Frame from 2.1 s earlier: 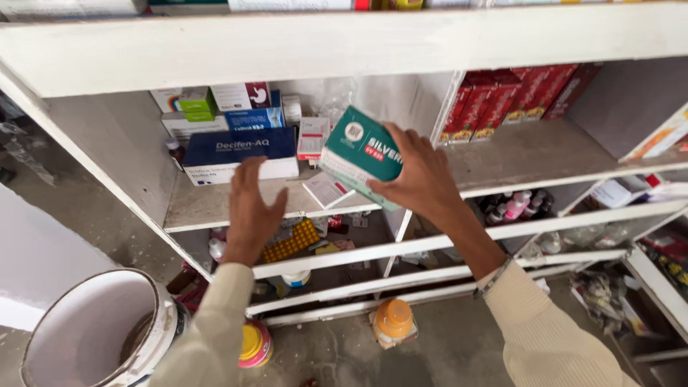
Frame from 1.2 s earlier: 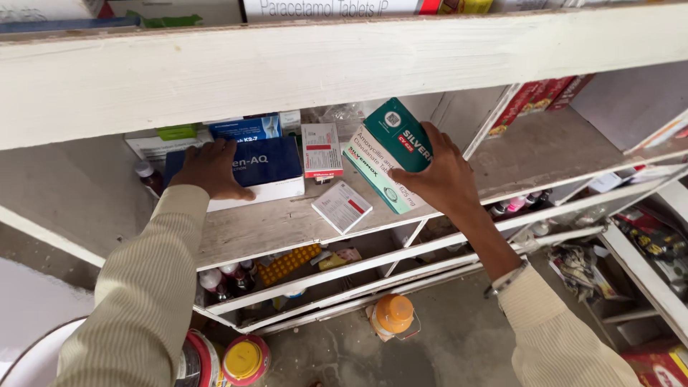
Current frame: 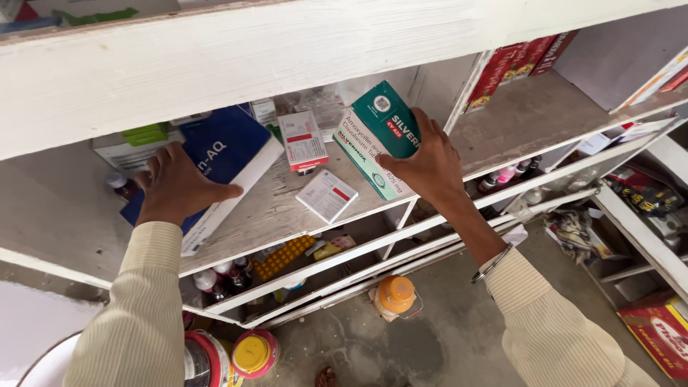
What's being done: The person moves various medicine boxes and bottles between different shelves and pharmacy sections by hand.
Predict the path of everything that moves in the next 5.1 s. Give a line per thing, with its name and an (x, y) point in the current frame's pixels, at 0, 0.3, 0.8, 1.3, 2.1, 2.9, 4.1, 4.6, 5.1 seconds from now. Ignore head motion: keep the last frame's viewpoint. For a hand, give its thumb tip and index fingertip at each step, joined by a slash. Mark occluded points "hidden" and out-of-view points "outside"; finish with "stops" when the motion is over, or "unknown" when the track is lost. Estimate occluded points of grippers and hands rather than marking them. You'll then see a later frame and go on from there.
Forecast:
green and white Silvermox box: (383, 140) (383, 138) (574, 157) outside hidden hidden hidden hidden hidden
blue and white Decifen-AQ box: (210, 174) (226, 190) (490, 190) outside hidden outside outside outside outside
left hand: (237, 197)/(170, 142) (249, 193)/(172, 166) (516, 177)/(433, 164) outside unknown
right hand: (381, 161)/(408, 111) (382, 158)/(417, 109) (546, 188)/(636, 126) outside unknown

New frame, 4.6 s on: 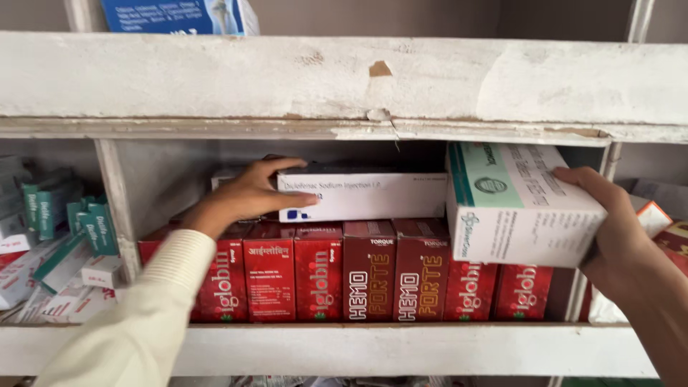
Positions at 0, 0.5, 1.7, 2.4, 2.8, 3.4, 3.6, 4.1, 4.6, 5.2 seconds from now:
green and white Silvermox box: (520, 204) (555, 222) (464, 202) (530, 205) (496, 195) (475, 202) (486, 205) (506, 201) (520, 253) hidden
blue and white Decifen-AQ box: (362, 195) (379, 199) (350, 188) (373, 184) (376, 184) (362, 185) (362, 185) (362, 185) (362, 185) hidden
left hand: (311, 201)/(301, 160) (329, 214)/(322, 175) (289, 183)/(281, 158) (327, 187)/(316, 152) (350, 191)/(315, 160) (449, 210)/(419, 186) (483, 216)/(445, 239) (483, 218)/(440, 214) (219, 320)/(234, 275) unknown
right hand: (566, 172)/(537, 188) (605, 184)/(577, 201) (510, 168)/(481, 182) (582, 172)/(548, 184) (544, 157)/(512, 176) (530, 164)/(497, 192) (561, 166)/(537, 197) (520, 221)/(556, 198) (626, 305)/(552, 221) unknown

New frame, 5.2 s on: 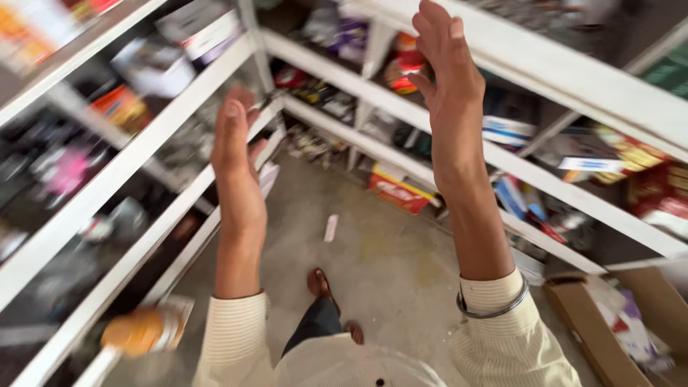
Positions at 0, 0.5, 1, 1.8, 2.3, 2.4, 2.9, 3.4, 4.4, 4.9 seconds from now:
left hand: (230, 111)/(236, 81) outside unknown
right hand: (461, 40)/(434, 3) outside unknown

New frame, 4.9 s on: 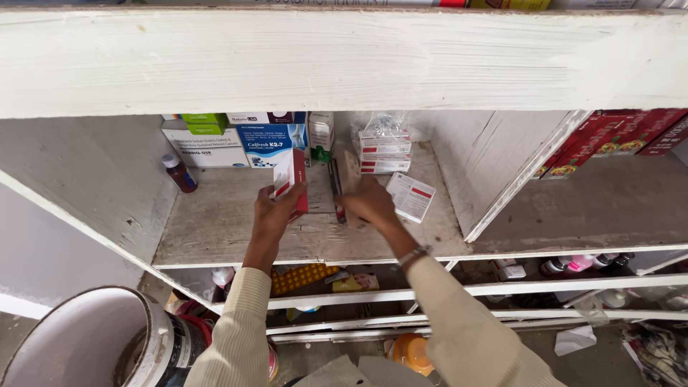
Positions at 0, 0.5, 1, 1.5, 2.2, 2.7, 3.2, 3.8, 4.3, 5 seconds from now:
red and white medicine box: (291, 182) (326, 198) (340, 198) (345, 209) (326, 207) (326, 207) (326, 207) (326, 207) (326, 207) (326, 201)
narrow tan and dark cartons: (345, 187) (350, 217) (351, 232) (345, 245) stops
pink patterned box stacked with white box: (260, 117) (260, 117) (260, 117) (260, 117) (272, 107) (274, 118) (233, 123) (265, 205) (298, 224) (278, 193)
left hand: (304, 185)/(279, 187) (338, 200)/(308, 207) (363, 197)/(314, 197) (359, 189)/(316, 197) (294, 137)/(252, 102) (274, 129)/(249, 101) (248, 149)/(220, 121) (269, 185)/(243, 179) (297, 196)/(287, 202) (282, 154)/(271, 156)
right hand: (334, 201)/(363, 187) (351, 205)/(364, 212) (362, 210)/(353, 208) (368, 187)/(360, 201) (346, 148)/(356, 142) (293, 133)/(315, 101) (260, 153)/(285, 98) (291, 189)/(305, 182) (305, 194)/(317, 204) (324, 182)/(353, 157)

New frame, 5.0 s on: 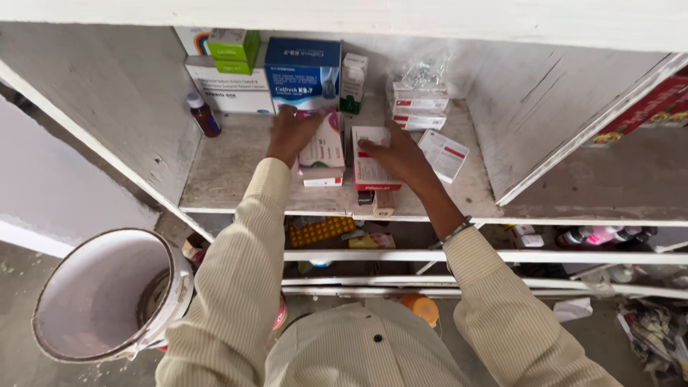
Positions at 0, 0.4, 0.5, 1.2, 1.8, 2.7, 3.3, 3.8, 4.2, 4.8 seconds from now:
red and white medicine box: (374, 158) (384, 161) (381, 158) (365, 134) stops
pink patterned box stacked with white box: (320, 148) (334, 169) (334, 165) (323, 158) stops
lime green and white boxes: (233, 51) (233, 51) (233, 51) (218, 70) (226, 69) (223, 72) (381, 74) (428, 84) (446, 105) (424, 154)
left hand: (319, 111)/(306, 113) (337, 135)/(336, 145) (338, 135)/(339, 144) (245, 52)/(204, 86) (247, 82)/(213, 64) (263, 89)/(229, 73) (393, 132)/(355, 74) (410, 143)/(389, 93) (422, 152)/(404, 101) (368, 134)/(343, 110)
right hand: (360, 143)/(389, 119) (367, 147)/(392, 120) (365, 147)/(392, 117) (325, 108)/(344, 82) (322, 112)/(334, 91) (312, 93)/(326, 84) (395, 63)/(386, 68) (432, 62)/(423, 76) (431, 89)/(430, 94) (400, 151)/(421, 130)

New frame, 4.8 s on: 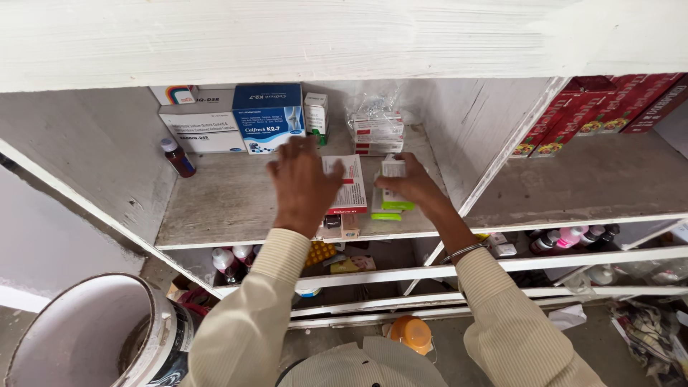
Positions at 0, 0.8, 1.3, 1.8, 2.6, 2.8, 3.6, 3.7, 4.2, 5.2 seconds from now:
flat white box with red stripe: (399, 185) (399, 185) (399, 185) (410, 181) (397, 136) (344, 181) (339, 190) (339, 190) (339, 190) (350, 204)
lime green and white boxes: (392, 189) (369, 199) stops
white box with rainbow stripe: (174, 95) (174, 95) (174, 95) (174, 95) (174, 95) (174, 95) hidden hidden hidden (300, 196)
left hand: (341, 170)/(316, 148) (313, 187)/(288, 187) (315, 186)/(285, 183) (306, 183)/(278, 188) (304, 182)/(275, 188) (300, 178)/(276, 189) (210, 95)/(161, 96) (211, 101)/(169, 100) (205, 105)/(168, 102) (300, 180)/(280, 192)
right hand: (375, 182)/(394, 160) (366, 179)/(372, 188) (369, 170)/(367, 174) (374, 171)/(376, 182) (411, 128)/(410, 139) (364, 165)/(368, 172) (345, 140)/(351, 134) (345, 138)/(352, 132) (350, 143)/(357, 137) (366, 188)/(373, 198)

